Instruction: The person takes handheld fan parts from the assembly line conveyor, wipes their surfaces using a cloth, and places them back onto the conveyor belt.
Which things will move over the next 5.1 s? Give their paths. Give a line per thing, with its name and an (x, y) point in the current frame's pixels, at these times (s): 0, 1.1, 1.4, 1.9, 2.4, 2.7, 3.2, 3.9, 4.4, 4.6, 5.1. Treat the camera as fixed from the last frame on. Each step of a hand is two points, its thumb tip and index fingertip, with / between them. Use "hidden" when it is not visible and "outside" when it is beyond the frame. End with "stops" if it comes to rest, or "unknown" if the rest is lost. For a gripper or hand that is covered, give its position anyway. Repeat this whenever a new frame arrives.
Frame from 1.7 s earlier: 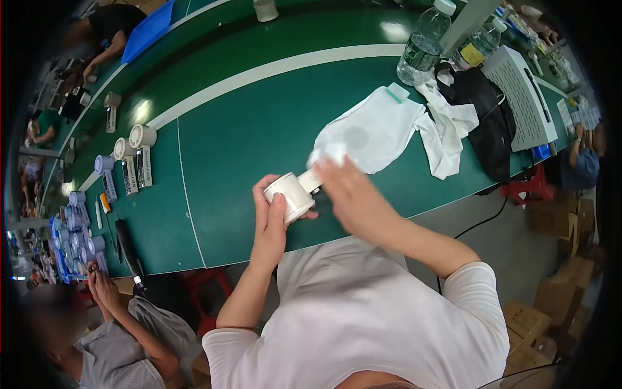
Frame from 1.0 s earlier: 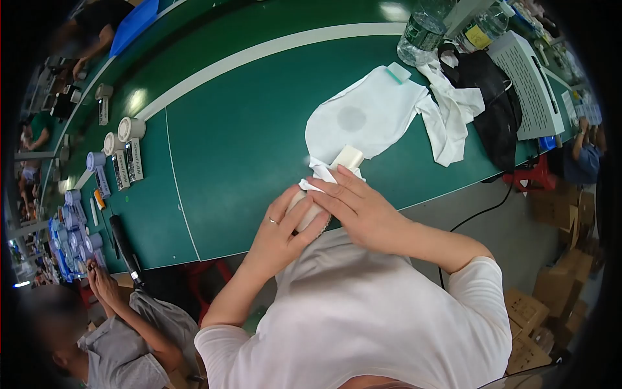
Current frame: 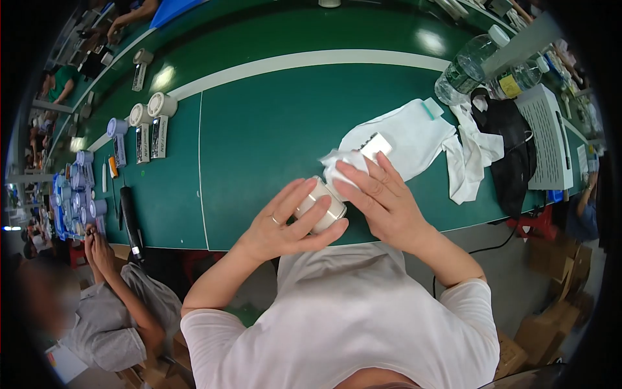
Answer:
cream handheld fan: (340, 185) (326, 155) (344, 154) (268, 11) (283, 7) stops
cream handheld fan: (141, 68) (141, 68) (141, 68) (141, 68) (148, 54) (190, 18) (380, 127) (339, 178) (345, 186) (345, 191) (360, 204)
small white wiping cloth: (343, 167) (377, 135) (356, 169) (369, 156) (365, 146) (374, 146) (352, 133) (364, 152) (384, 143) (372, 154) (391, 153)
left hand: (323, 209)/(342, 219) (303, 146)/(300, 123) (339, 149)/(335, 113) (269, 14)/(256, 7) (164, 67)/(157, 72) (208, 37)/(198, 43) (352, 176)/(343, 148) (313, 167)/(308, 155) (331, 198)/(311, 167) (339, 215)/(318, 176) (331, 228)/(356, 234)
right hand: (383, 182)/(364, 160) (388, 147)/(374, 129) (363, 166)/(356, 141) (376, 147)/(366, 136) (378, 143)/(368, 125) (382, 138)/(376, 128) (358, 134)/(354, 127) (364, 195)/(356, 160) (382, 184)/(371, 150) (376, 197)/(358, 166) (400, 187)/(386, 162)

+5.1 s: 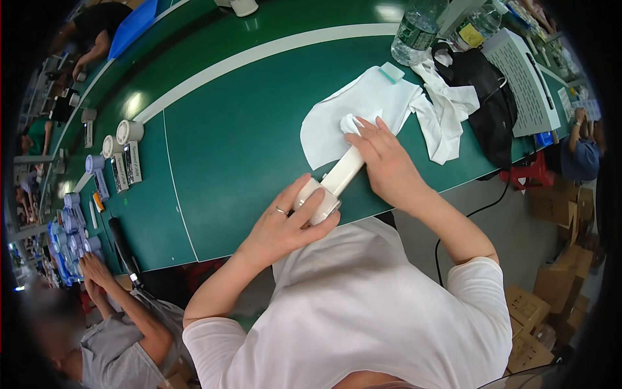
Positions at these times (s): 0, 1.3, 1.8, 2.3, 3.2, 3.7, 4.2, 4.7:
cream handheld fan: (332, 184) (260, 114) (205, 36) (316, 82) (299, 98) (352, 118) (300, 86) (310, 110)
small white wiping cloth: (354, 125) (323, 97) (331, 87) (310, 83) (295, 97) (310, 140) (380, 71) (307, 105)
left hand: (309, 214)/(334, 216) (232, 105)/(249, 105) (188, 58)/(196, 51) (284, 90)/(294, 77) (259, 106)/(269, 83) (270, 109)/(274, 87) (262, 98)/(275, 77) (276, 101)/(293, 90)
right hand: (372, 158)/(350, 135) (324, 123)/(313, 106) (344, 101)/(334, 85) (329, 125)/(300, 97) (307, 142)/(272, 115) (305, 124)/(299, 88) (409, 45)/(393, 36) (311, 116)/(296, 95)

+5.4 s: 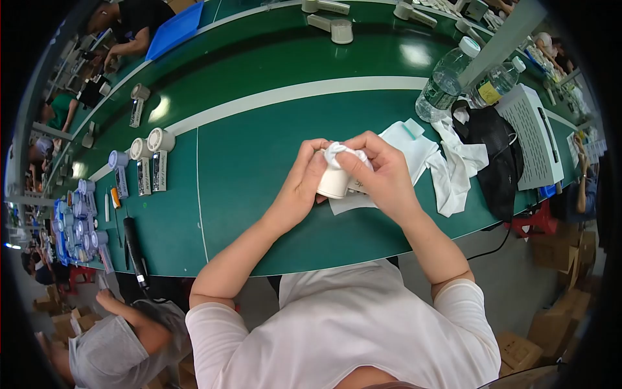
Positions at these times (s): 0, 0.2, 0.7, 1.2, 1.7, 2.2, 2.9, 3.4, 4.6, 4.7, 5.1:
cream handheld fan: (348, 180) (351, 178) (342, 177) (341, 178) (340, 175) (341, 169) (332, 165) (337, 163) (347, 179) (347, 179) (351, 181)
small white wiping cloth: (345, 157) (361, 145) (350, 160) (344, 154) (338, 154) (352, 134) (338, 153) (349, 133) (363, 163) stops
left hand: (319, 150)/(333, 151) (316, 146)/(334, 146) (314, 145)/(329, 144) (312, 147)/(326, 149) (312, 149)/(326, 146) (310, 152)/(321, 140) (295, 149)/(309, 138) (294, 147)/(309, 138) (312, 150)/(332, 150) (314, 153)/(333, 152) (320, 157)/(336, 157)
right hand: (341, 160)/(341, 152) (365, 135)/(356, 134) (341, 167)/(338, 155) (337, 158)/(337, 149) (333, 160)/(333, 149) (353, 130)/(347, 128) (333, 161)/(327, 145) (357, 126)/(344, 126) (344, 173)/(330, 156) (342, 172)/(330, 159) (349, 172)/(337, 160)

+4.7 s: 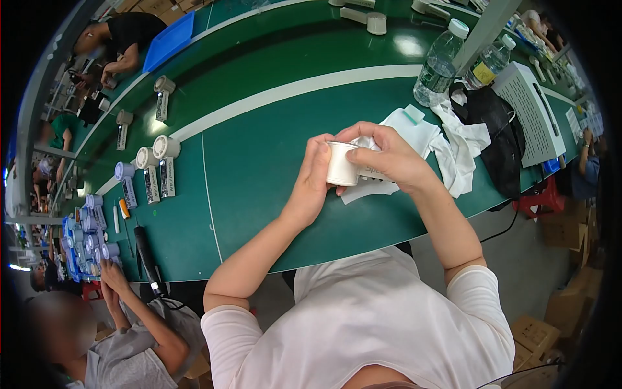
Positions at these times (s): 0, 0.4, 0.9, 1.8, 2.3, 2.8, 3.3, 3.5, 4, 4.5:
cream handheld fan: (355, 165) (359, 168) (359, 165) (356, 166) (355, 165) (353, 167) (313, 121) (298, 86) (267, 46) (277, 45)
small white wiping cloth: (369, 148) (371, 152) (328, 163) (347, 162) (362, 142) (349, 149) (402, 138) (402, 135) (397, 140) (397, 141)
left hand: (320, 142)/(339, 141) (327, 146)/(342, 146) (322, 147)/(335, 140) (322, 148)/(337, 145) (325, 146)/(340, 146) (327, 147)/(339, 146) (277, 105)/(295, 99) (263, 77)/(279, 73) (237, 43)/(245, 40) (260, 40)/(256, 40)
right hand: (350, 158)/(336, 148) (356, 158)/(343, 149) (338, 161)/(323, 140) (344, 159)/(342, 149) (358, 132)/(348, 132) (345, 156)/(344, 144) (401, 119)/(393, 109) (401, 120)/(394, 115) (398, 130)/(390, 122) (397, 131)/(390, 122)

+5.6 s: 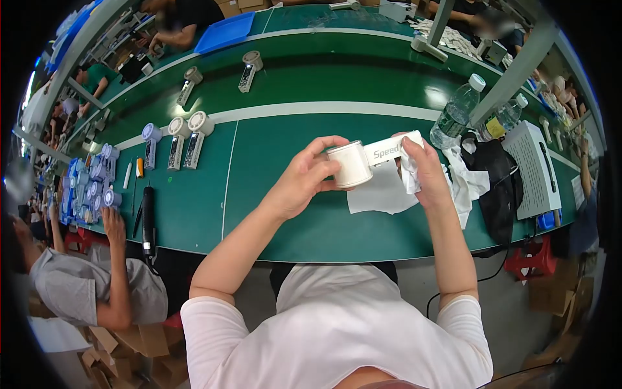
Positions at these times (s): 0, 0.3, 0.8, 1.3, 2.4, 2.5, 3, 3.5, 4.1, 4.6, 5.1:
cream handheld fan: (369, 159) (356, 166) (315, 174) (310, 172) (207, 164) (178, 168) (129, 205) (124, 214) (93, 209) stops
small white wiping cloth: (409, 173) (399, 177) (359, 173) (352, 178) (342, 191) (343, 192) (342, 192) (348, 191) (337, 187) (314, 180) (366, 169)
left hand: (339, 159)/(345, 145) (331, 168)/(336, 155) (289, 189)/(296, 172) (288, 175)/(293, 169) (193, 190)/(191, 170) (165, 196)/(163, 177) (125, 234)/(122, 218) (121, 239)/(121, 227) (283, 182)/(279, 166) (309, 178)/(318, 175) (360, 157)/(360, 154)
right hand: (405, 137)/(394, 138) (392, 141)/(382, 144) (342, 143)/(338, 149) (339, 148)/(333, 152) (329, 168)/(322, 170) (328, 168)/(322, 170) (324, 166)/(321, 170) (329, 163)/(324, 168) (334, 160)/(315, 161) (315, 174)/(310, 142) (376, 158)/(367, 160)

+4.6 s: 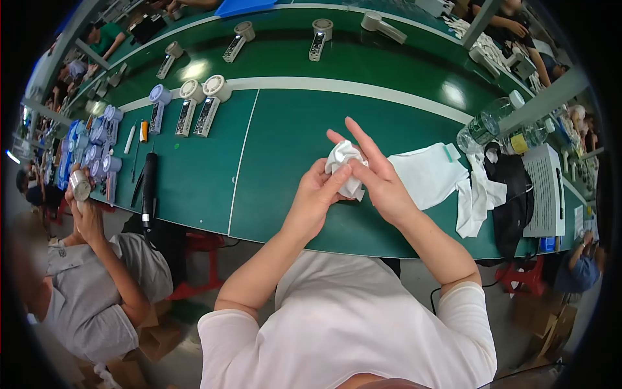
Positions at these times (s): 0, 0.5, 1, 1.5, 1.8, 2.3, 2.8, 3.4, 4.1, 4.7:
cream handheld fan: (320, 37) (320, 37) (339, 36) (400, 147) (360, 185) (369, 182) (378, 185) (380, 195) (392, 219) (374, 191)
small white wiping cloth: (346, 167) (398, 162) (407, 158) (407, 165) (381, 191) (407, 170) (424, 162) (390, 186) (385, 206) (409, 184)
left hand: (342, 164)/(349, 161) (393, 149)/(393, 146) (338, 50)/(329, 43) (395, 178)/(392, 137) (354, 147)/(353, 125) (354, 154)/(357, 150) (360, 176)/(358, 163) (366, 208)/(362, 176) (363, 239)/(385, 218) (344, 211)/(368, 217)
right hand: (352, 162)/(347, 125) (410, 153)/(400, 153) (420, 144)/(410, 140) (392, 156)/(387, 144) (361, 201)/(360, 181) (398, 177)/(398, 147) (426, 168)/(428, 150) (399, 210)/(391, 182) (402, 227)/(393, 205) (417, 165)/(407, 155)

